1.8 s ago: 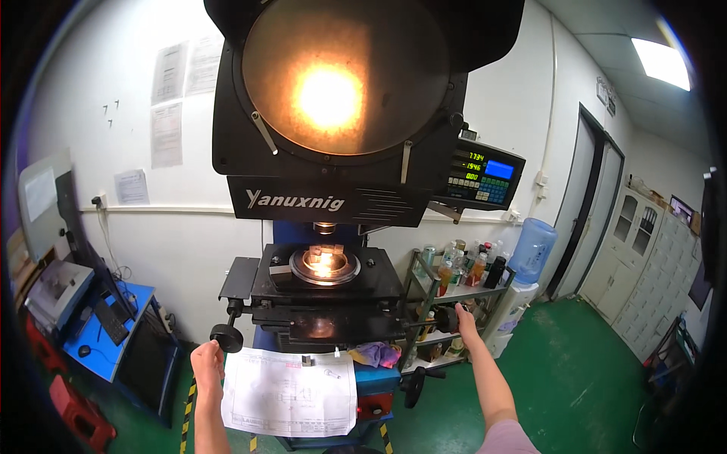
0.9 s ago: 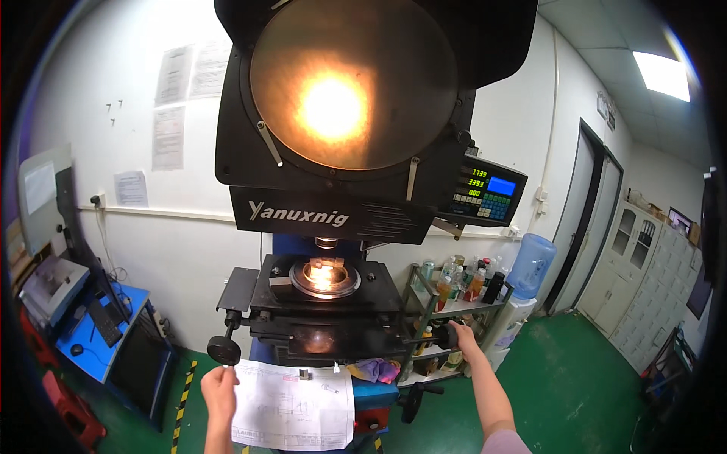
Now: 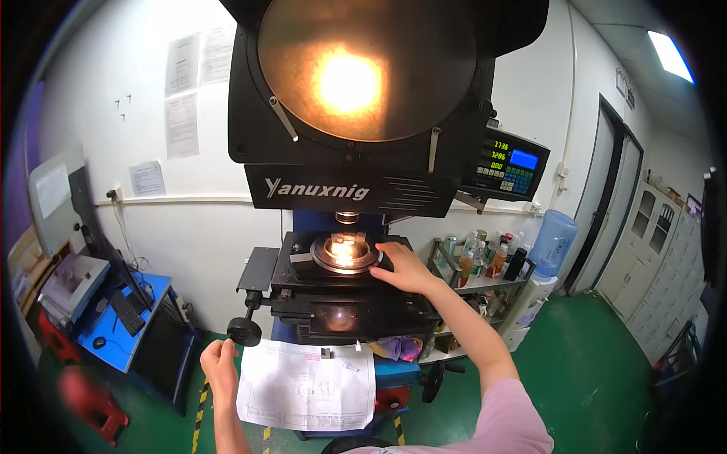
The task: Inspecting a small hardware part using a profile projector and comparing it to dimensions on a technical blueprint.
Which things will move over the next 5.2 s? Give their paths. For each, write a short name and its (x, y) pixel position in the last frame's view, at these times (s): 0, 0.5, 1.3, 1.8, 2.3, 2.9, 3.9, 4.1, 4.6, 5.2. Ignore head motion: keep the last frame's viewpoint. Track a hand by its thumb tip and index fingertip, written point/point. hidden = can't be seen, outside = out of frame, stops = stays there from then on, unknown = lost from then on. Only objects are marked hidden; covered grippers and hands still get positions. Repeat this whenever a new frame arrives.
left hand: (229, 341)/(232, 358) (215, 328)/(224, 343) (215, 382)/(230, 399) (219, 397)/(224, 404) (216, 403)/(224, 416) (213, 406)/(222, 418) (214, 416)/(223, 425) (220, 416)/(227, 425) (219, 423)/(228, 431) (236, 413)/(241, 416)
right hand: (376, 272)/(383, 246) (487, 355)/(488, 362) (449, 395)/(445, 404) (450, 392)/(446, 402) (455, 368)/(455, 377) (453, 377)/(451, 386) (464, 365)/(459, 375) (454, 377)/(450, 386) (454, 372)/(453, 381) (455, 365)/(456, 373)

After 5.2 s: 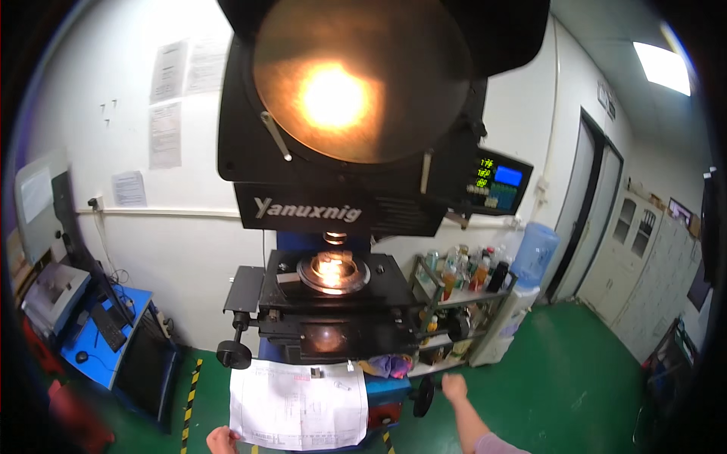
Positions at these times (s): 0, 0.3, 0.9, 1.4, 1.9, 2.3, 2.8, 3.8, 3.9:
left hand: (227, 434)/(232, 437) (213, 439)/(218, 441) (213, 445)/outside (212, 446)/outside (212, 446)/(219, 453) (210, 441)/(216, 450) (213, 435)/(219, 443) (203, 435)/(208, 444) (203, 434)/(208, 443)
right hand: (444, 378)/(445, 386) (441, 406)/(439, 416) (442, 391)/(442, 400) (442, 389)/(442, 398) (442, 391)/(442, 399) (443, 403)/(442, 410) (444, 403)/(442, 411) (451, 383)/(451, 393) (450, 384)/(450, 393)

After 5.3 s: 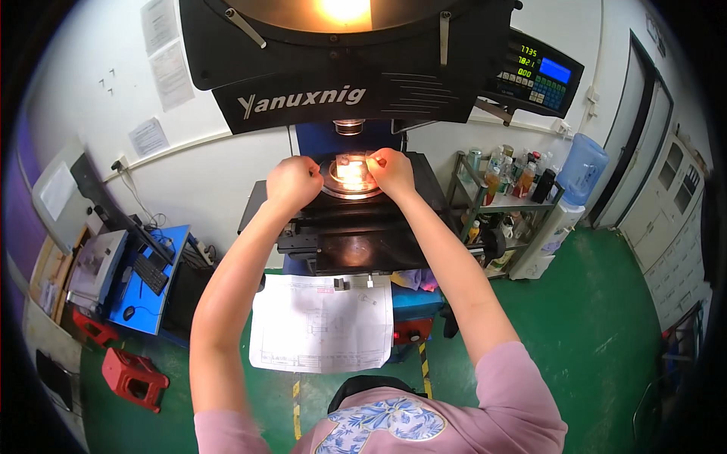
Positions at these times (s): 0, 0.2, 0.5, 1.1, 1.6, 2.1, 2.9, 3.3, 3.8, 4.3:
right hand: (373, 160)/(371, 164) (370, 161)/(373, 164) (368, 162)/(371, 163) (369, 162)/(372, 163) (370, 162)/(371, 165) (370, 164)/(371, 169) (370, 163)/(372, 168) (374, 163)/(376, 163) (529, 241)/(530, 240) (537, 250)/(535, 251)

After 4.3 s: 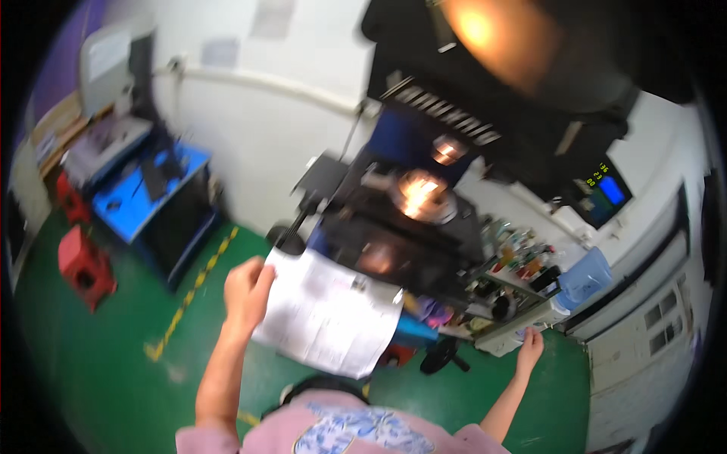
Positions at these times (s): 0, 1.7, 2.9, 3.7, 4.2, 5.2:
left hand: (273, 268)/(267, 280) (272, 264)/(261, 274) (238, 263)/(239, 275) (215, 284)/(217, 290) stops
right hand: (530, 329)/(527, 329) (513, 324)/(508, 324) (506, 283)/(519, 269) (404, 204)/(449, 179) (403, 202)/(447, 185) (403, 203)/(449, 185)

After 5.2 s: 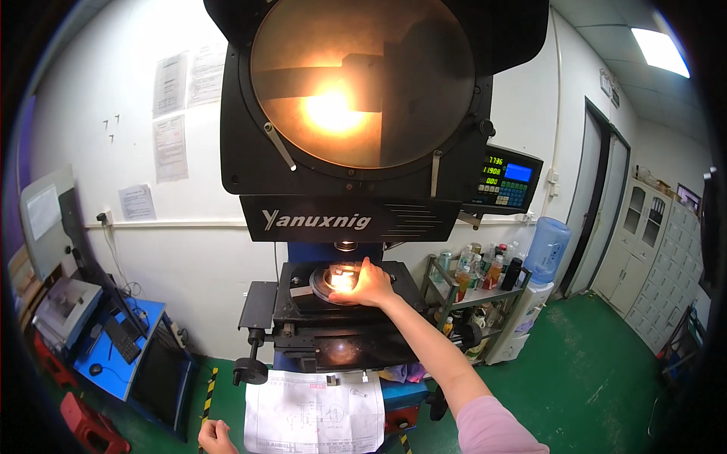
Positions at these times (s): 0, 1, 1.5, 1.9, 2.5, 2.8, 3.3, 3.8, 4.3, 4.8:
left hand: (217, 424)/(221, 427) (218, 423)/(222, 427) (220, 421)/(223, 424) (266, 399)/(233, 386) (267, 378)/(235, 376) (267, 387)/(237, 382) (239, 411)/(225, 408) (231, 419)/(223, 414) (228, 422)/(223, 418) unknown
right hand: (334, 298)/(369, 261) (336, 299)/(365, 264) (337, 299)/(366, 266) (365, 306)/(389, 258) (397, 324)/(421, 275) (393, 314)/(415, 272) (344, 300)/(371, 262) (340, 296)/(370, 255) (335, 298)/(368, 254) (333, 298)/(368, 261)

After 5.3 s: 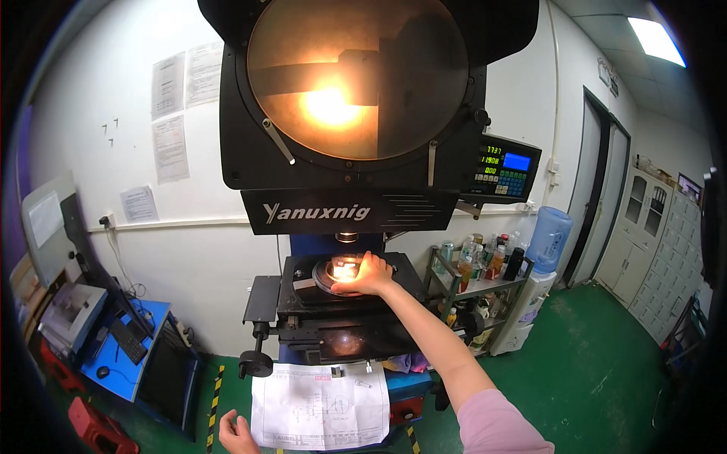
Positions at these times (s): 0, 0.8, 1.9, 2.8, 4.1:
left hand: (236, 418)/(233, 415) (238, 417)/(235, 414) (229, 395)/(236, 394) (267, 370)/(242, 376) (244, 359)/(257, 382)
right hand: (336, 290)/(370, 257) (336, 289)/(370, 259) (386, 309)/(402, 265) (458, 344)/(473, 310) unknown

